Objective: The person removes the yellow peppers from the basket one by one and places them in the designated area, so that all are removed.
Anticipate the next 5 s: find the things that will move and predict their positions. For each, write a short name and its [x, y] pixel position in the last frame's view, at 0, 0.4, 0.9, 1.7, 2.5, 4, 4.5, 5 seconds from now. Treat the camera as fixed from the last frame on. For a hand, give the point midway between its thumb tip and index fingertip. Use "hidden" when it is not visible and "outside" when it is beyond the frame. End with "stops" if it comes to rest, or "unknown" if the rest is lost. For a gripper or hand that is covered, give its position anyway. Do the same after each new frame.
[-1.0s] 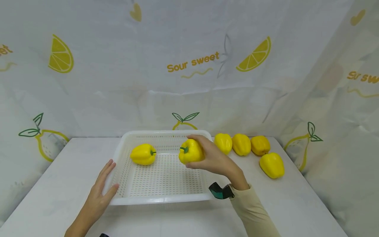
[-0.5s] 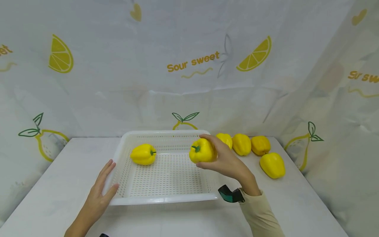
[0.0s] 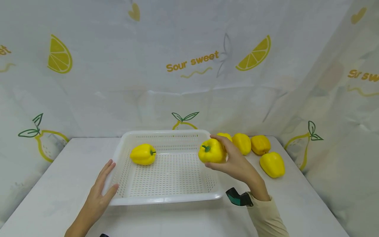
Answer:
yellow bell pepper: [212, 151] [222, 154] [228, 155] [234, 158] [243, 160] [249, 163] stops
right hand: [213, 151] [223, 152] [230, 153] [236, 153] [244, 154] [252, 159] [253, 158] [255, 159]

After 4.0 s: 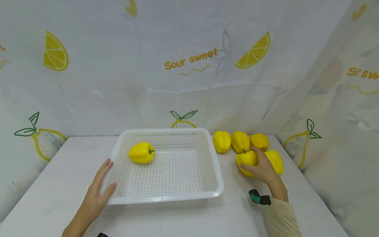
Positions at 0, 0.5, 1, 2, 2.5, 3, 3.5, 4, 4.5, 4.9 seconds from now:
right hand: [250, 157] [252, 157] [253, 158] [258, 162] [259, 159] [252, 157] [246, 155] [238, 153] [231, 153] [225, 150]

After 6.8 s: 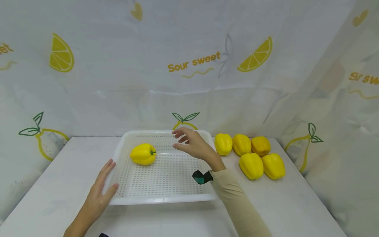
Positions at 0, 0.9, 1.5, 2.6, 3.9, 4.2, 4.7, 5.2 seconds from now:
right hand: [177, 140] [160, 146] [150, 149] [149, 154] [149, 153] [149, 153] [148, 156] [147, 156]

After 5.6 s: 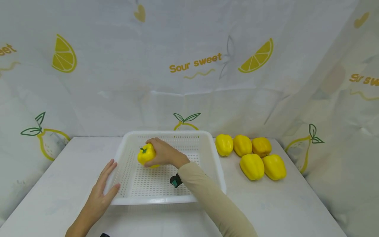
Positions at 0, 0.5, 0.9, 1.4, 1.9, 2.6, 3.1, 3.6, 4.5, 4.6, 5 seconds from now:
yellow bell pepper: [148, 155] [144, 152] [144, 151] [148, 149] [156, 147] [172, 146] [181, 146] [192, 146] [215, 145] [217, 146] [225, 146]
right hand: [149, 155] [145, 153] [144, 151] [150, 150] [158, 147] [174, 145] [183, 145] [195, 145] [218, 144] [220, 144] [229, 144]

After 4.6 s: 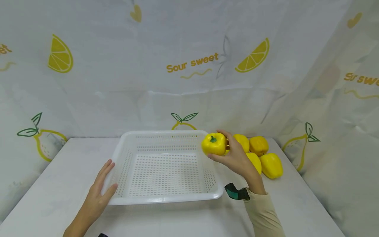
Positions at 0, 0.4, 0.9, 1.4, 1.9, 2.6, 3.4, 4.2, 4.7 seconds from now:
yellow bell pepper: [214, 145] [222, 146] [225, 148] [227, 150] [229, 154] [228, 164] stops
right hand: [218, 144] [226, 143] [229, 145] [232, 147] [233, 151] [230, 157] [231, 160] [232, 161] [236, 157]

